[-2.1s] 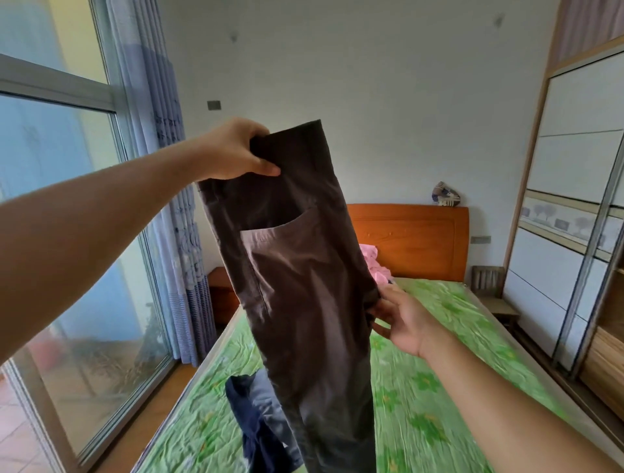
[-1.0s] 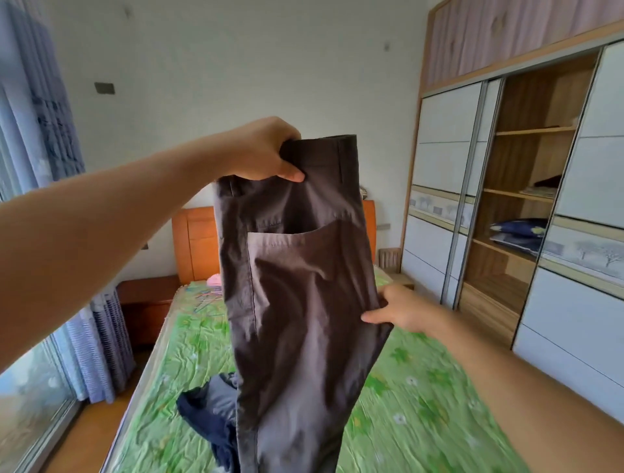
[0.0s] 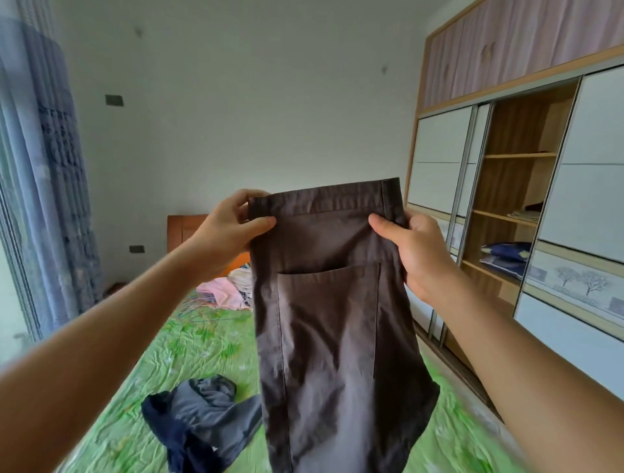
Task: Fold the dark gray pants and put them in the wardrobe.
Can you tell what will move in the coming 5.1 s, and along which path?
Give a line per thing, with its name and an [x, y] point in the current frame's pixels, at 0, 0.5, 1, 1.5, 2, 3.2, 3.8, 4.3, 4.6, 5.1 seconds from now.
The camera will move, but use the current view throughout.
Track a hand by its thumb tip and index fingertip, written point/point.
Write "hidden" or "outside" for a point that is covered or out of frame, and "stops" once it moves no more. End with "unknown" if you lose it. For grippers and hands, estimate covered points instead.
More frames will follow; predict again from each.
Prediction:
dark gray pants: [336, 336] [438, 298] [367, 368] [343, 441] [340, 408] outside outside outside outside [338, 466]
left hand: [272, 222]/[274, 205] [375, 172]/[376, 146] [329, 282]/[325, 269] [309, 363]/[308, 359] [306, 343]/[296, 328] outside outside outside outside [312, 454]/[321, 459]
right hand: [368, 219]/[364, 214] [483, 177]/[479, 170] [387, 284]/[386, 274] [363, 361]/[362, 355] [348, 353]/[355, 346] outside outside outside outside [356, 458]/[348, 462]

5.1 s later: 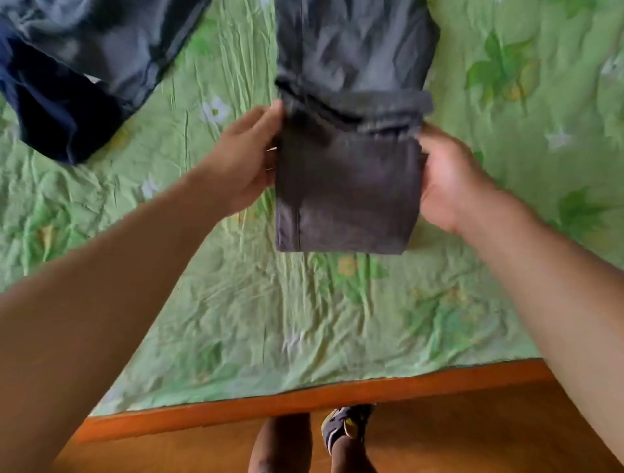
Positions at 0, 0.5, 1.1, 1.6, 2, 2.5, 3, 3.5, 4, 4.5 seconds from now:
dark gray pants: [351, 132] [348, 135] [353, 192] [352, 177] [348, 157] [346, 160] stops
left hand: [281, 109]/[304, 120] [308, 245]/[306, 237] [313, 352]/[313, 344] [309, 233]/[311, 224] [284, 117]/[267, 76] [321, 143]/[310, 106] [322, 69]/[312, 38] [322, 33]/[311, 3] [340, 152]/[333, 115] [358, 160]/[353, 123]
right hand: [400, 124]/[376, 129] [372, 231]/[378, 237] [386, 335]/[383, 314] [376, 215]/[379, 225] [366, 107]/[377, 80] [338, 147]/[345, 107] [337, 79]/[347, 46] [341, 37]/[352, 1] [353, 154]/[357, 114] [418, 147]/[431, 157]

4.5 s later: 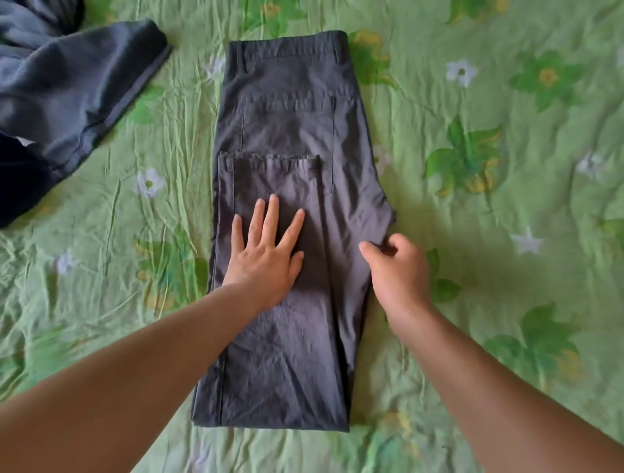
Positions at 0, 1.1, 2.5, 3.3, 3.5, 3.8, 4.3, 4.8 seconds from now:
dark gray pants: [293, 234] [293, 233] [301, 240] [296, 201] [302, 208] [296, 213] [299, 199] [299, 223]
left hand: [299, 248]/[297, 207] [300, 248]/[296, 207] [232, 173]/[213, 148] [233, 117]/[233, 112] [239, 68]/[225, 64] [228, 176]/[231, 175] [228, 313]/[235, 308] [223, 348]/[226, 354]
right hand: [364, 242]/[376, 256] [375, 222]/[374, 223] [299, 171]/[300, 179] [298, 99]/[290, 98] [301, 63]/[304, 70] [307, 157]/[316, 166] [321, 317]/[322, 313] [330, 343]/[348, 360]

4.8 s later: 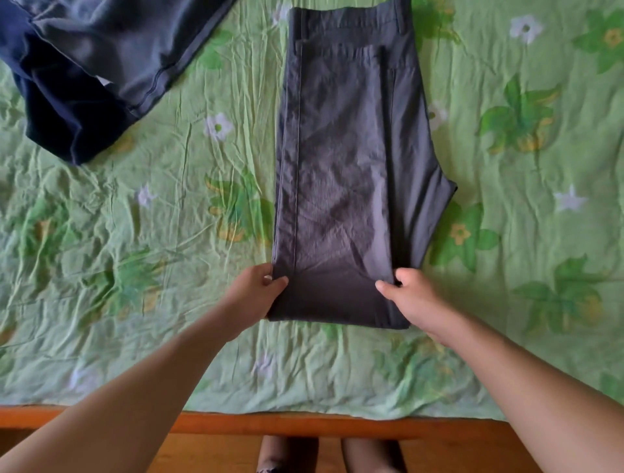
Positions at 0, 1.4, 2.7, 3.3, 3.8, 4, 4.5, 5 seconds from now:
dark gray pants: [353, 174] [351, 195] [350, 189] [349, 184] [357, 122] [352, 144] [357, 191] [353, 174]
left hand: [284, 278]/[286, 284] [315, 98]/[308, 45] [279, 286]/[293, 266] [279, 245]/[280, 241] [302, 156]/[307, 153] [292, 180]/[298, 177] [293, 214]/[300, 198] [295, 182]/[277, 142]
right hand: [375, 282]/[393, 295] [346, 104]/[353, 58] [395, 292]/[394, 266] [411, 256]/[398, 248] [400, 156]/[385, 159] [398, 178]/[386, 184] [412, 223]/[398, 213] [410, 175]/[421, 142]

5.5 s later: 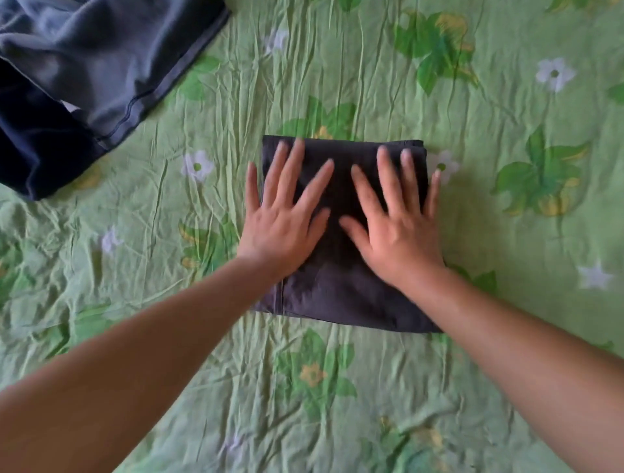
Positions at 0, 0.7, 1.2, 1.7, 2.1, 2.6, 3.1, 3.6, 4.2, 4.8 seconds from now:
dark gray pants: [346, 234] [346, 234] [349, 254] [417, 13] [353, 228] [350, 225] [350, 225] [350, 225] [355, 239] hidden
left hand: [322, 209]/[322, 163] [314, 282]/[315, 234] [303, 185]/[301, 161] [292, 54]/[301, 7] [294, 306]/[293, 270] [327, 233]/[318, 191] [319, 190]/[312, 150] [309, 258]/[297, 214] [286, 255]/[289, 174] unknown
right hand: [344, 217]/[359, 169] [358, 273]/[374, 223] [377, 183]/[390, 162] [532, 3]/outside [365, 318]/[374, 286] [334, 238]/[348, 192] [347, 193]/[362, 148] [366, 251]/[386, 214] [414, 257]/[405, 190] unknown

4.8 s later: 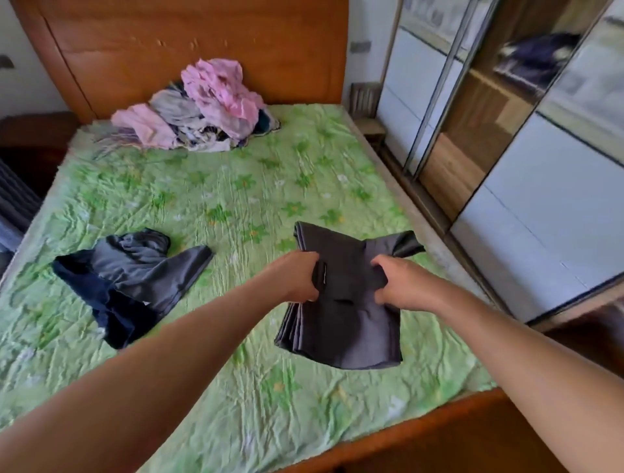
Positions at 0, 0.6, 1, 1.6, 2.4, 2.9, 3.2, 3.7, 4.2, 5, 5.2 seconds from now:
dark gray pants: [346, 297] outside outside outside outside [567, 133] [520, 96] [479, 50] outside outside outside
left hand: [313, 294]/[314, 266] outside outside outside outside [564, 123]/[547, 116] [513, 86]/[501, 83] [472, 32]/[462, 36] outside outside outside
right hand: [377, 297]/[372, 270] outside outside outside outside [601, 113]/[584, 107] [547, 75]/[533, 70] [500, 29]/[488, 25] outside outside outside

